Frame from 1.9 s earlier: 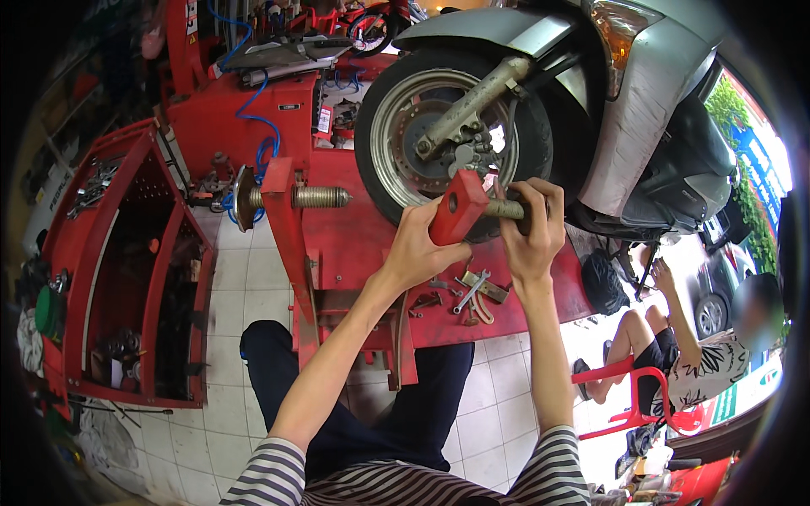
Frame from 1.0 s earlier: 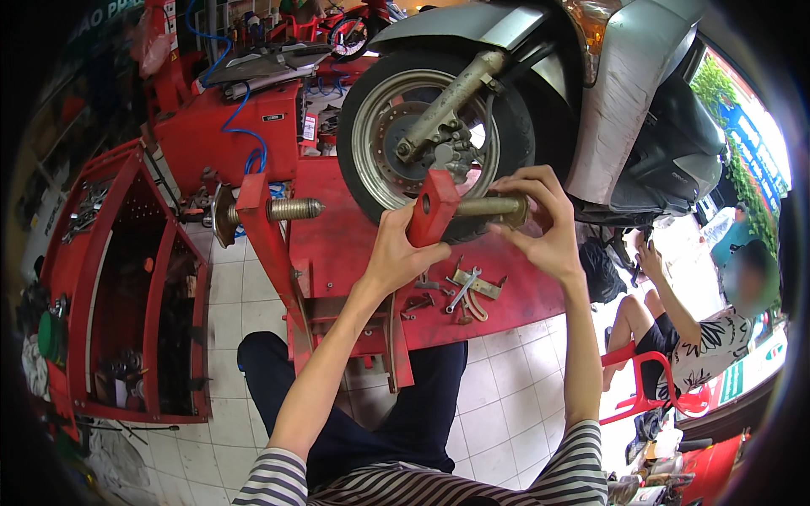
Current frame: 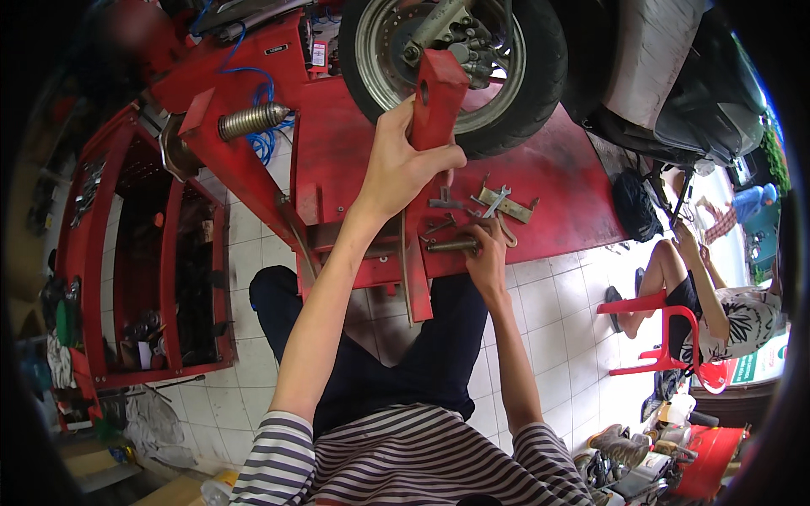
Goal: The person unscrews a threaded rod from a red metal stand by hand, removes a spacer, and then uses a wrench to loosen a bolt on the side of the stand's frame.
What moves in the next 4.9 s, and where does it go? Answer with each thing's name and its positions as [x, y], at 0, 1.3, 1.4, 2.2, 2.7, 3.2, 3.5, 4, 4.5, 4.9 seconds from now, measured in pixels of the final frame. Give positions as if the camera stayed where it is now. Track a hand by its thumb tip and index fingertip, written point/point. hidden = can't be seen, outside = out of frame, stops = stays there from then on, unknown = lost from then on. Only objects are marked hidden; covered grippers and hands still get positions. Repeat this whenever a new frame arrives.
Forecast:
pointed threaded rod with large disc head: [225, 129] [228, 130] [228, 129] [234, 127] [241, 129] [229, 131] [238, 131] [239, 136] [247, 136] [213, 133]
left hand: [461, 154]/[451, 130] [213, 173]/[189, 109] [201, 152]/[196, 105] [219, 163]/[207, 111] [202, 151]/[201, 119] [187, 156]/[193, 119] [199, 158]/[201, 123] [170, 163]/[207, 138] [189, 169]/[208, 138] [172, 178]/[185, 126]
right hand: [469, 248]/[464, 231] [237, 174]/[245, 156] [236, 173]/[247, 159] [237, 174]/[248, 170] [230, 175]/[257, 176] [227, 177]/[245, 176] stops

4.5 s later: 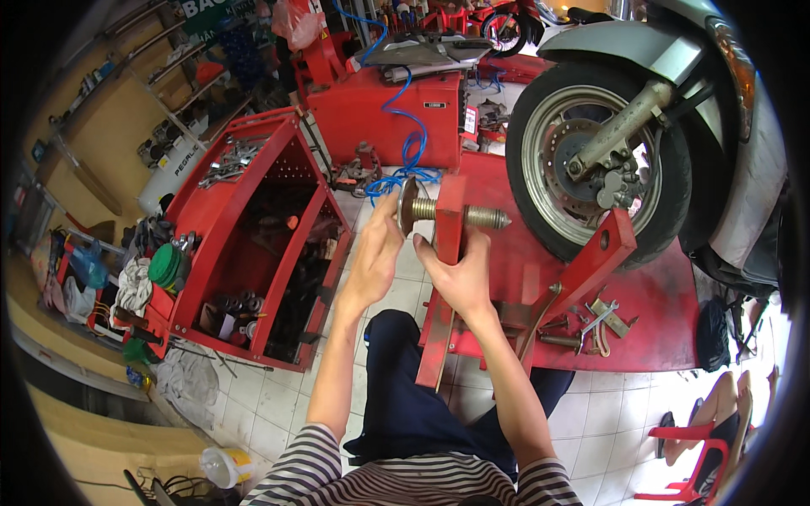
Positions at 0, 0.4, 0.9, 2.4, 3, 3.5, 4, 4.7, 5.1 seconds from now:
pointed threaded rod with large disc head: [456, 214] [457, 215] [456, 211] [452, 213] [449, 213] [449, 212] [446, 210] stops
left hand: [392, 217]/[406, 193] [400, 230]/[411, 185] [419, 232]/[414, 172] [410, 233]/[402, 179] [370, 192]/[389, 161] [390, 211]/[406, 173] [393, 213]/[393, 169] [404, 229]/[393, 173] [378, 206]/[388, 175]
right hand: [418, 237]/[436, 245] [420, 238]/[437, 242] [421, 236]/[441, 240] [418, 238]/[436, 242] [411, 237]/[423, 221] [413, 235]/[430, 239] stops

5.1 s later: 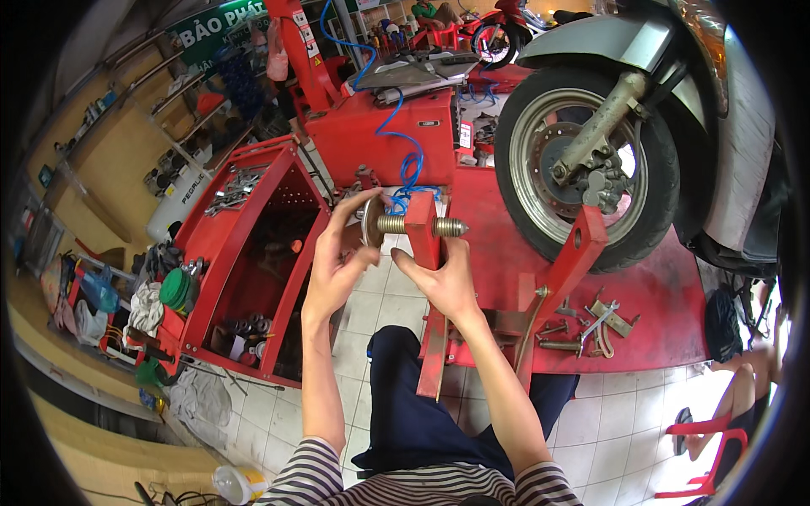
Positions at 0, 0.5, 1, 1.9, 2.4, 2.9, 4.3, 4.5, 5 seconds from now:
left hand: [357, 226]/[368, 197] [367, 232]/[370, 206] [378, 250]/[347, 176] [390, 260]/[347, 186] [366, 232]/[324, 180] [383, 255]/[334, 185] [349, 242]/[334, 186] [392, 250]/[371, 194] [365, 233]/[364, 198]
right hand: [393, 254]/[410, 249] [397, 252]/[419, 260] [397, 252]/[420, 263] [396, 251]/[420, 265] [398, 251]/[423, 266] stops

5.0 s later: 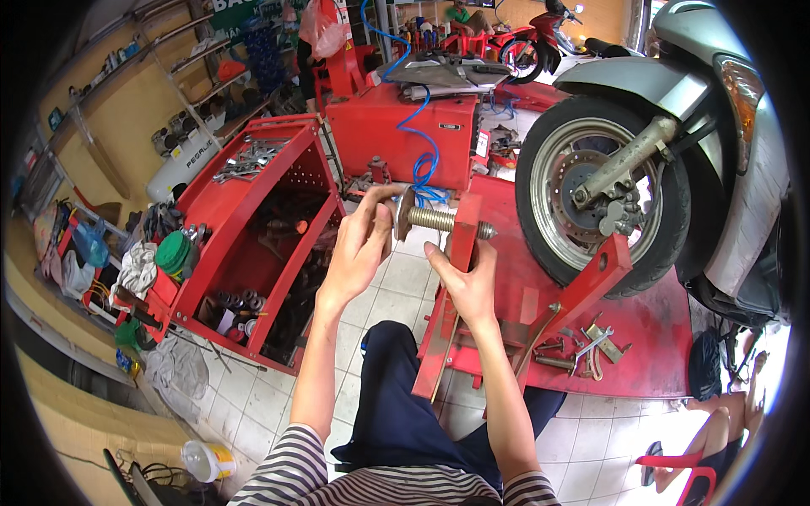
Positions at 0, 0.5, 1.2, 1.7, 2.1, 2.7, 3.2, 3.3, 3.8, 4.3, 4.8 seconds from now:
left hand: [399, 222]/[400, 187] [405, 241]/[396, 179] [401, 220]/[407, 190] [378, 206]/[403, 197] [389, 201]/[406, 192] [390, 219]/[399, 180] [386, 220]/[393, 199] [371, 211]/[388, 203] [377, 219]/[393, 182] [390, 209]/[406, 186] [379, 204]/[389, 187]
right hand: [428, 244]/[451, 265] [433, 244]/[453, 258] [434, 244]/[456, 262] [431, 243]/[455, 262] [429, 249]/[443, 246] [426, 248]/[441, 241] [427, 247]/[440, 238] [427, 247]/[440, 240] [426, 249]/[441, 247] [429, 244]/[454, 261] [428, 247]/[451, 258]

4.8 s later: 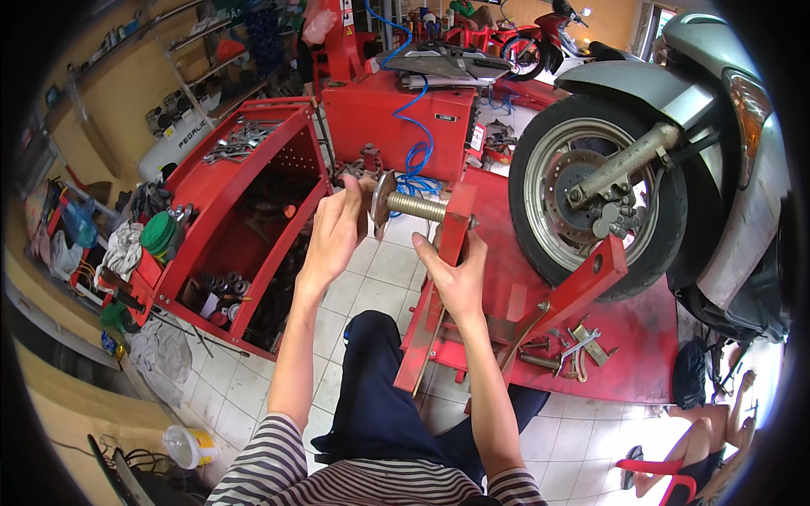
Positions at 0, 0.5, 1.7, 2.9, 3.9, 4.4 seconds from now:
left hand: [367, 192]/[379, 174] [379, 215]/[381, 179] [370, 179]/[396, 174] [391, 175]/[397, 186] [377, 202]/[398, 188] [379, 162]/[401, 197]
right hand: [415, 238]/[438, 251] [419, 236]/[446, 251] [420, 238]/[440, 243] [408, 236]/[426, 232] [413, 240]/[429, 210] [413, 237]/[429, 227]

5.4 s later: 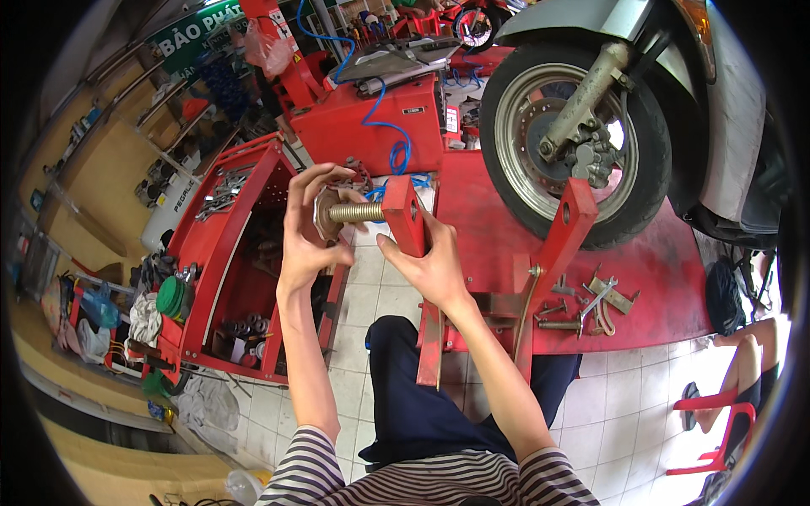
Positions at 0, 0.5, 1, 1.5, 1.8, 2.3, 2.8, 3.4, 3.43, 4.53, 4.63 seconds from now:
left hand: [356, 240]/[343, 172] [362, 230]/[346, 187] [325, 195]/[349, 187] [327, 187]/[353, 194] [341, 200]/[346, 189] [330, 190]/[357, 203] [330, 181]/[359, 201] [343, 200]/[348, 182] [342, 204]/[348, 185] [330, 176]/[350, 202] [345, 202]/[345, 183]
right hand: [380, 238]/[395, 225] [379, 236]/[393, 221] [384, 235]/[400, 225] [385, 234]/[404, 229] [383, 236]/[408, 238] [389, 240]/[399, 220] [389, 238]/[401, 218] [381, 234]/[402, 232] stops

